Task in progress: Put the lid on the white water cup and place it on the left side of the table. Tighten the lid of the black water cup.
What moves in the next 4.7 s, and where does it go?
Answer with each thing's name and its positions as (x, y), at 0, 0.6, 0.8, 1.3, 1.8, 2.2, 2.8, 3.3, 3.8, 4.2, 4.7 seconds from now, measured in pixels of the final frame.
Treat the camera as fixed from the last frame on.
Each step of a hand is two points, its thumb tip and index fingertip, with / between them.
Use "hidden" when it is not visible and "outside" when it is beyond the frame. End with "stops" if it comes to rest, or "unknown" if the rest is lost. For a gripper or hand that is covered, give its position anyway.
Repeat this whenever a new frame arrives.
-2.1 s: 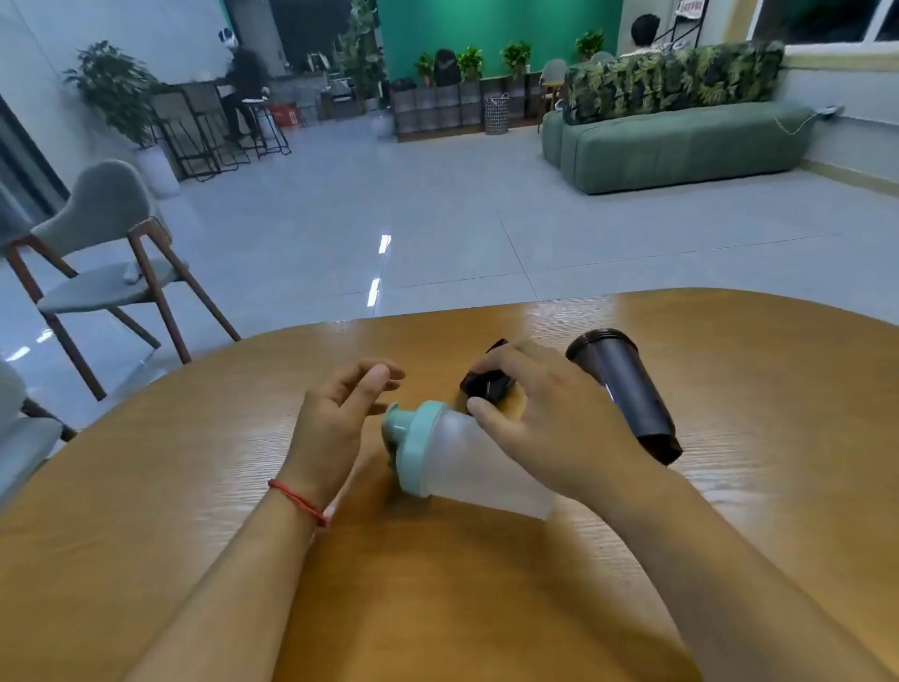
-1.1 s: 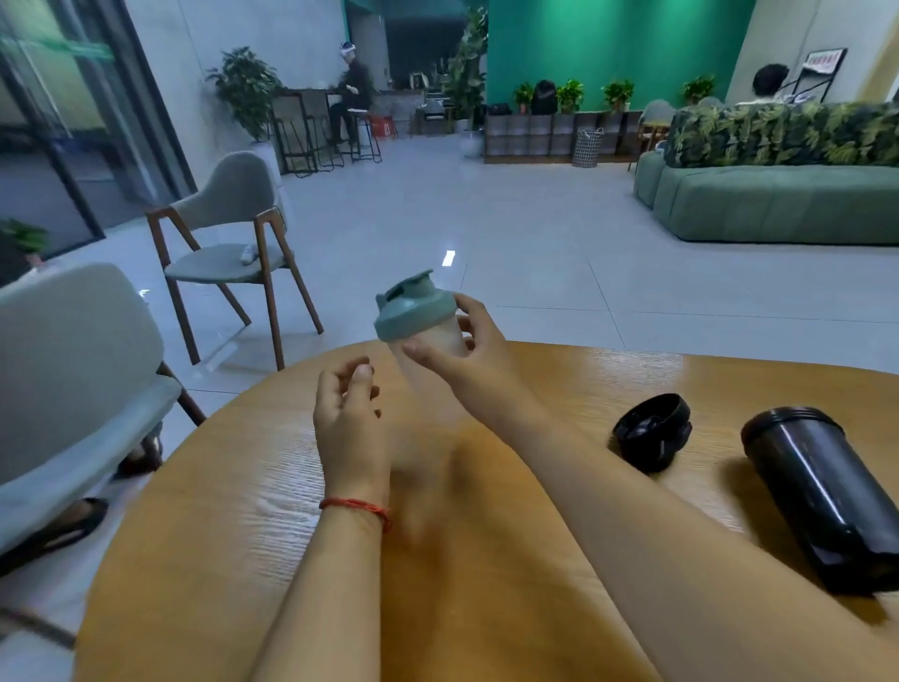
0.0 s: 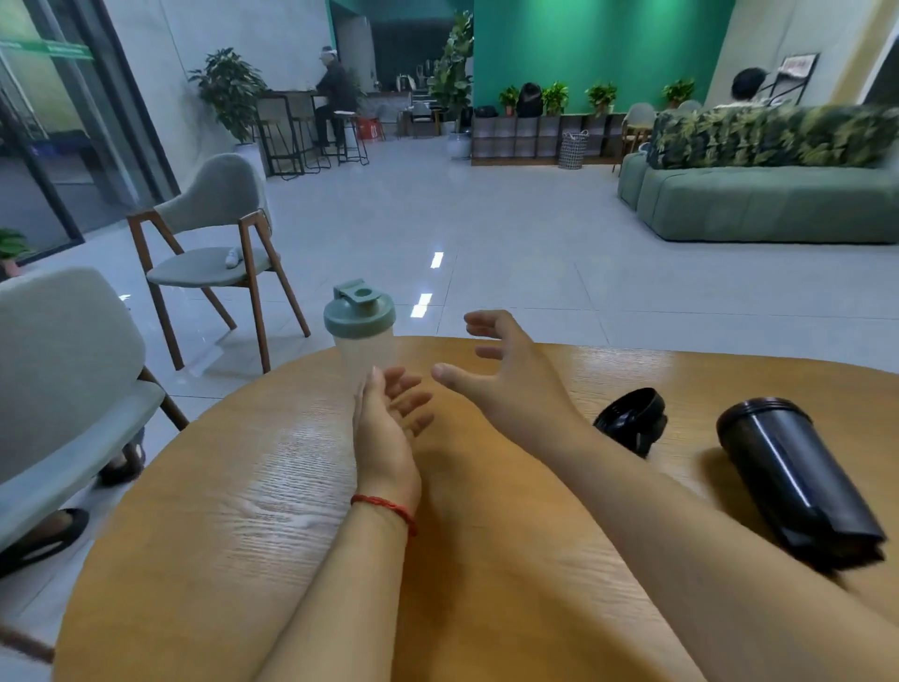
black sport bottle body: (798, 482) (798, 482) (791, 471) (766, 455) (739, 457) (725, 468) (716, 486) (702, 455) (705, 462) (700, 467) (709, 471)
black bottle lid: (631, 422) (631, 422) (644, 426) (632, 430) (610, 412) (625, 415) (620, 437) (597, 430) (595, 440) (599, 454) (596, 454)
left hand: (385, 371)/(415, 371) (665, 459)/(651, 426) (687, 477)/(648, 398) (623, 429)/(632, 385) (592, 424)/(613, 393) (651, 417)/(649, 413) (668, 446)/(638, 423) (669, 443)/(639, 415) (653, 444)/(630, 421) (638, 422)/(660, 439) (641, 425)/(638, 430)
right hand: (438, 366)/(471, 313) (769, 457)/(787, 413) (793, 469)/(842, 425) (776, 468)/(821, 405) (749, 484)/(783, 412) (742, 510)/(760, 423) (748, 543)/(745, 457) (754, 536)/(775, 429) (790, 539)/(795, 440) (769, 542)/(774, 444) (786, 531)/(787, 446)

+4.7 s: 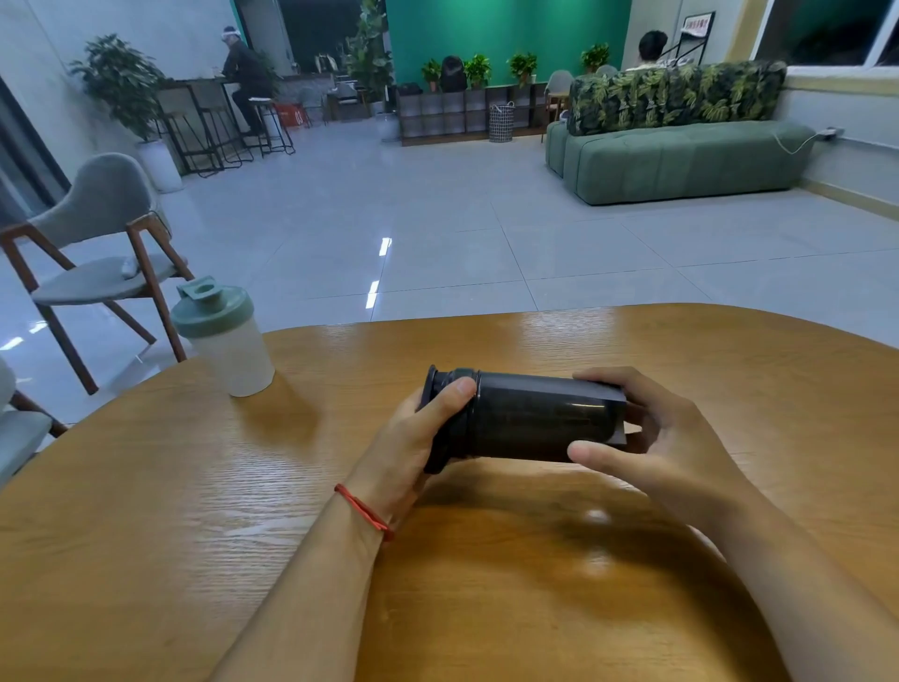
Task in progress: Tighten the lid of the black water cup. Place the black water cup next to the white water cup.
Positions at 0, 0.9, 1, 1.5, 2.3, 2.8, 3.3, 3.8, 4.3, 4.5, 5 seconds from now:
black sport bottle body: (544, 418) (552, 432) (552, 433) (527, 417) (512, 424) (536, 446) (547, 434) (558, 417) (526, 474) (503, 448) (352, 361)
black bottle lid: (448, 418) (456, 426) (454, 429) (435, 419) (424, 428) (447, 437) (453, 442) (456, 419) (458, 401) (458, 366) (343, 288)
left hand: (461, 385)/(477, 390) (470, 396)/(482, 394) (469, 390)/(485, 399) (454, 383)/(475, 386) (441, 376)/(466, 391) (468, 384)/(487, 404) (476, 381)/(503, 405) (470, 374)/(493, 382) (434, 361)/(437, 366) (416, 349)/(415, 357) (249, 390)/(251, 386)
right hand: (574, 461)/(579, 384) (577, 429)/(562, 399) (569, 454)/(560, 396) (566, 449)/(558, 372) (550, 474)/(553, 387) (549, 447)/(558, 377) (552, 442)/(575, 396) (574, 426)/(577, 385) (538, 440)/(497, 463) (518, 437)/(490, 417) (341, 374)/(371, 314)

